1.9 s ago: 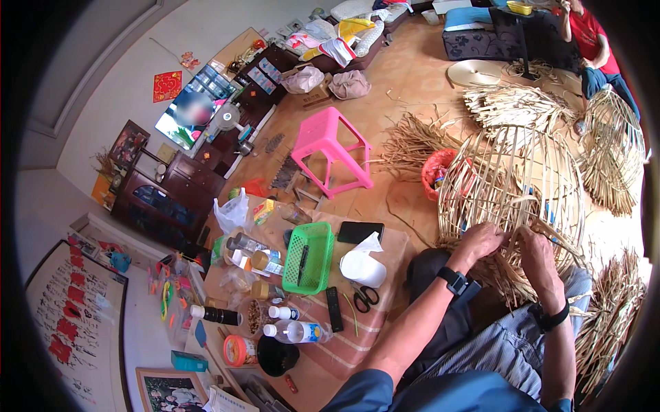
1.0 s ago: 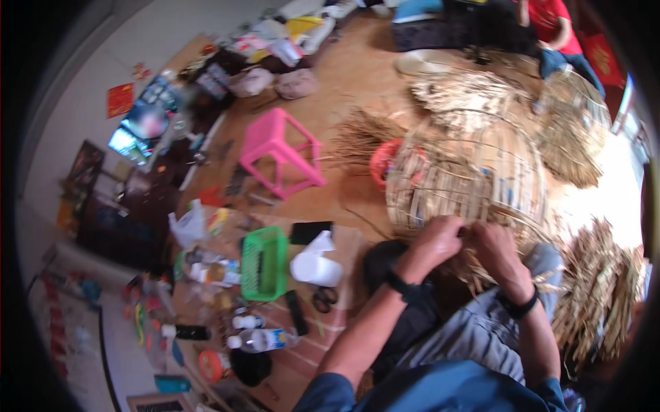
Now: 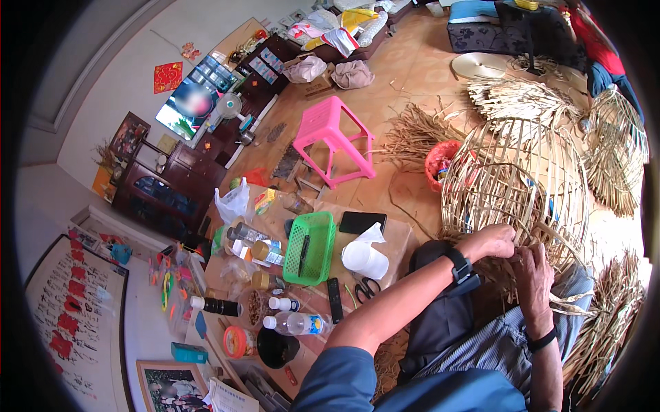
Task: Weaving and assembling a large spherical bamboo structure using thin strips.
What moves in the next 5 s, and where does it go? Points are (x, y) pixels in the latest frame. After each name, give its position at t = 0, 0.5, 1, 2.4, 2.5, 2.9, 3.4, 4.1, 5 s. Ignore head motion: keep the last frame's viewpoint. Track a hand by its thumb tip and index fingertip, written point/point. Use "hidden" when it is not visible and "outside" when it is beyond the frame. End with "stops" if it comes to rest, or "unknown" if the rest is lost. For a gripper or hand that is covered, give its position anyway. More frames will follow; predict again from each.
left hand: (505, 248)/(506, 243) (506, 250)/(510, 234) (506, 250)/(511, 236) (506, 249)/(508, 237) (506, 249)/(507, 237) (506, 251)/(507, 239) (504, 249)/(507, 237) (505, 248)/(507, 239) (492, 245)/(499, 240)
right hand: (517, 262)/(522, 251) (511, 261)/(518, 259) (511, 262)/(519, 264) (516, 288)/(515, 280) (513, 295)/(512, 288) (522, 333)/(519, 330) (567, 339)/(562, 336) (576, 307)/(580, 293) (507, 286)/(501, 299)

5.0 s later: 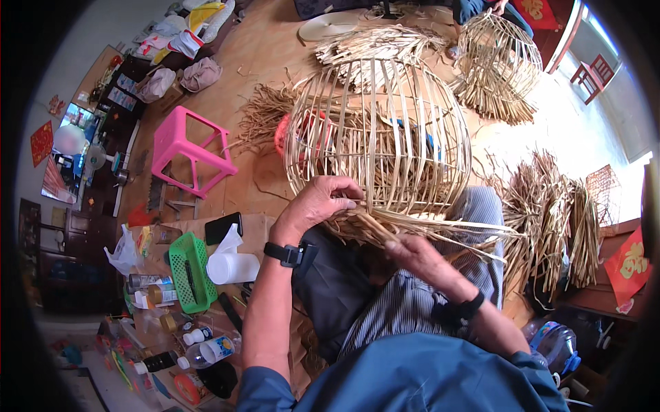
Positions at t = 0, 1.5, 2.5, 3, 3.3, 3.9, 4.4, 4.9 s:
spherical woven bamboo basket frame: (377, 146) (365, 145) (381, 143) (380, 143) (375, 145) (364, 144) stops
left hand: (354, 205)/(360, 197) (371, 184)/(364, 189) (363, 223)/(376, 201) (373, 211)/(370, 199) (376, 208)/(375, 199) (389, 203)/(381, 196) (389, 197)/(387, 190) (398, 199)/(391, 188)
right hand: (387, 243)/(389, 256) (403, 239)/(410, 252) (414, 233)/(410, 253) (556, 184)/(533, 182) (441, 228)/(437, 221) (399, 185)/(401, 187) (402, 171)/(402, 175) (406, 175)/(408, 174)

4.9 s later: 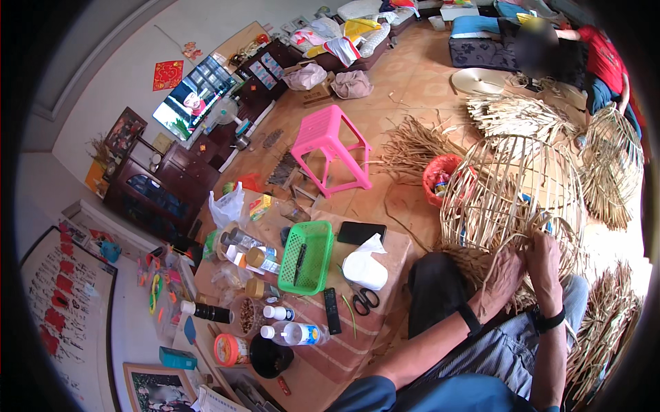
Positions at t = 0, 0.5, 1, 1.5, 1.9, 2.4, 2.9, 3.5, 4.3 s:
left hand: (520, 265)/(519, 254) (523, 263)/(519, 258) (523, 265)/(517, 263) (522, 271)/(518, 262) (520, 275)/(518, 261) (522, 269)/(517, 262) (523, 267)/(516, 262) (539, 265)/(536, 254) (442, 233)/(447, 231)
right hand: (533, 248)/(534, 247) (528, 260)/(536, 246) (536, 268)/(543, 260) (531, 282)/(538, 271) (527, 290)/(531, 281) (530, 289)/(530, 283) (527, 277)/(524, 290) (523, 280)/(521, 284) (529, 306)/(526, 319)

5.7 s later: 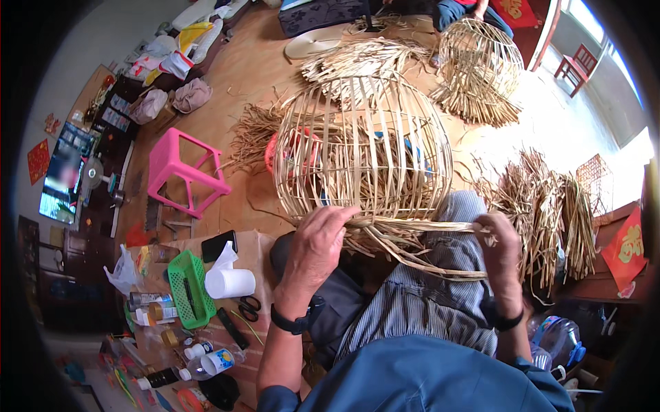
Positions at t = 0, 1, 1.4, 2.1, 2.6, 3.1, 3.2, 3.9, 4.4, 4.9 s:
spherical woven bamboo basket frame: (363, 157) (350, 160) (347, 160) (361, 157) (366, 155) (364, 158) (366, 156) (350, 159) stops
left hand: (340, 230)/(353, 209) (370, 210)/(377, 201) (377, 211)/(381, 201) (369, 209)/(375, 205) (369, 232)/(375, 211) (376, 230)/(379, 209) (375, 230)/(379, 210) (383, 220)/(382, 208) (386, 217)/(381, 195) (401, 215)/(380, 197)
right hand: (470, 228)/(477, 219) (393, 222)/(392, 214) (395, 232)/(401, 224) (400, 254)/(402, 252) (408, 256)/(412, 251) (461, 214)/(446, 220) (414, 234)/(407, 226) (414, 226)/(412, 217) (413, 177)/(412, 182) (402, 193)/(396, 182)

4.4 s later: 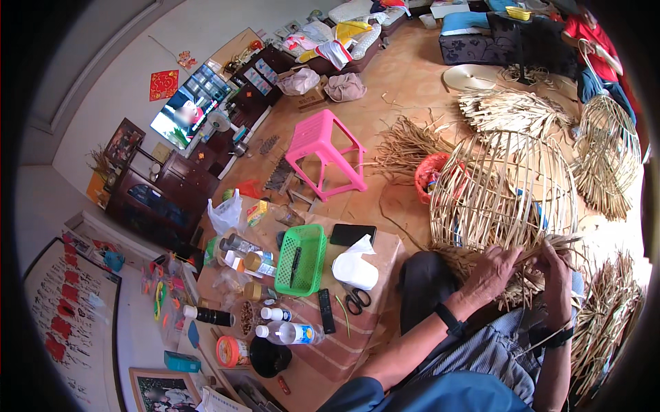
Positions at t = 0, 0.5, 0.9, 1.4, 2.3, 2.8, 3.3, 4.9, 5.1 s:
left hand: (513, 269)/(517, 248) (522, 272)/(512, 250) (512, 274)/(517, 252) (518, 262)/(517, 252) (524, 266)/(515, 260) (520, 267)/(515, 259) (525, 264)/(514, 266) (498, 248)/(488, 255) (487, 247)/(491, 239)
right hand: (547, 242)/(545, 246) (534, 252)/(534, 242) (530, 257)/(531, 253) (531, 255)/(535, 236) (535, 290)/(544, 291) (531, 268)/(539, 263) (535, 276)/(541, 270) (514, 278)/(508, 291) (555, 277)/(534, 284)

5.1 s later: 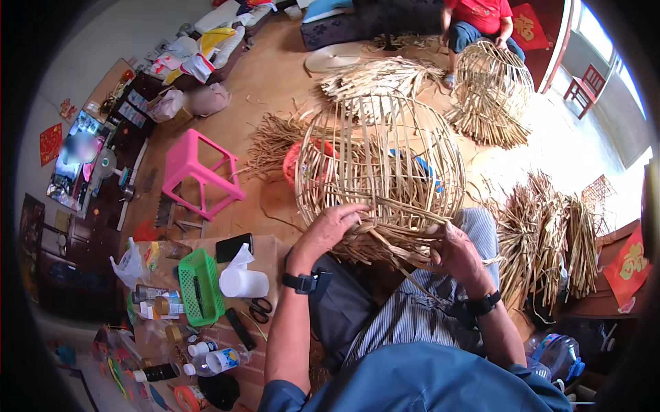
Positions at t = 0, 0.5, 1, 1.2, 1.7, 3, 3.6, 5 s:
left hand: (361, 218)/(365, 208) (357, 226)/(366, 211) (363, 237)/(367, 218) (362, 235)/(367, 217) (377, 228)/(374, 215) (384, 222)/(377, 220) (378, 220)/(369, 222) (388, 222)/(385, 215)
right hand: (449, 223)/(427, 237) (426, 249)/(420, 261) (497, 229)/(485, 232) (504, 230)/(501, 254) (402, 237)/(404, 225) (427, 241)/(433, 243) (449, 249)/(456, 241) (405, 231)/(394, 226)

